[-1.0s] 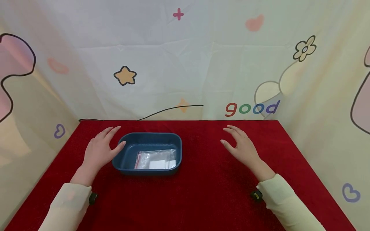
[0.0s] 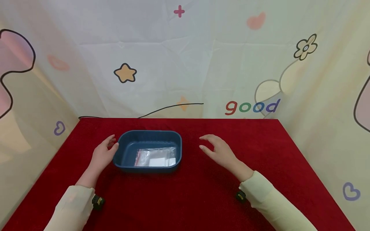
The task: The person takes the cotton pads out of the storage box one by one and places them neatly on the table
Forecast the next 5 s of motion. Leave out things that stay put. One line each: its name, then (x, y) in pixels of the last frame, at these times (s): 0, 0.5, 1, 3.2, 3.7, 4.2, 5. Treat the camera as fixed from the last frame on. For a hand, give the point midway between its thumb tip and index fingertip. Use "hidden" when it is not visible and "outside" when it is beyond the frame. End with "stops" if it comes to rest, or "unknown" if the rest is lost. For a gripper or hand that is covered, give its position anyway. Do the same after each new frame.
right hand: (202, 141) (191, 140) (184, 136) (165, 139) (163, 141) (160, 145) (157, 148)

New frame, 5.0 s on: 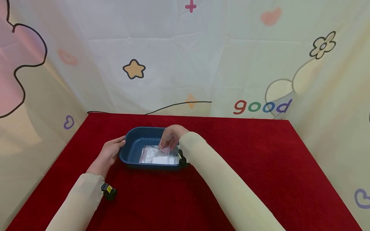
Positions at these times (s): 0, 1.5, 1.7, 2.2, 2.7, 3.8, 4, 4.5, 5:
small clear zip bag with white cotton pad: (157, 155) (158, 138) (158, 136) (161, 133) (168, 131) (195, 137) (201, 137) (206, 143) (209, 152)
right hand: (163, 146) (164, 131) (165, 129) (170, 127) (179, 127) (205, 134) (209, 136) (212, 142) (213, 150)

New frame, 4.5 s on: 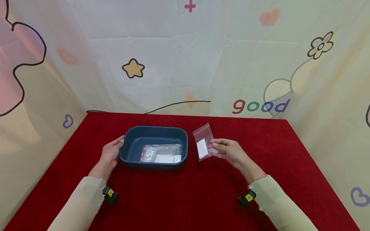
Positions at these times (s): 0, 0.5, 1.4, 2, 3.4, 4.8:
small clear zip bag with white cotton pad: (205, 142) (208, 151) (209, 152) (210, 155) (210, 158) (210, 158)
right hand: (210, 141) (212, 149) (212, 151) (216, 154) (218, 159) (218, 160)

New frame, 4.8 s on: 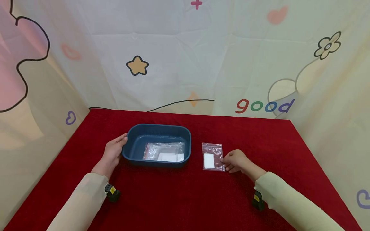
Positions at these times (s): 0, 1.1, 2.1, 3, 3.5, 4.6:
right hand: (221, 160) (223, 157) (210, 126) (192, 121) (181, 123) (170, 135)

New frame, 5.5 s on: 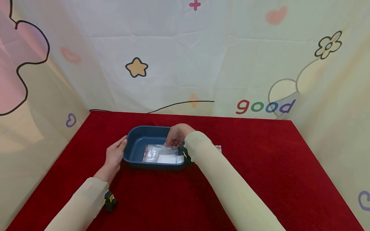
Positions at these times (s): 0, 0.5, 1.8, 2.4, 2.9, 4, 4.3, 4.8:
larger clear zip bag with white cotton pad: (161, 154) (161, 154) (160, 147) (160, 141) (164, 133) (176, 128) (181, 132) (192, 138)
right hand: (169, 144) (169, 145) (168, 136) (169, 131) (174, 125) (188, 123) (194, 128) (203, 135)

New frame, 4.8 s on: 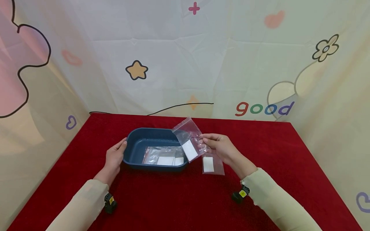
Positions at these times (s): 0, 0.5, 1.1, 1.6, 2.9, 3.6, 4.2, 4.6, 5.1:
larger clear zip bag with white cotton pad: (191, 139) (205, 145) (222, 151) (228, 154) (234, 160) (234, 161) stops
right hand: (202, 137) (215, 143) (231, 150) (234, 152) (241, 160) (244, 162) stops

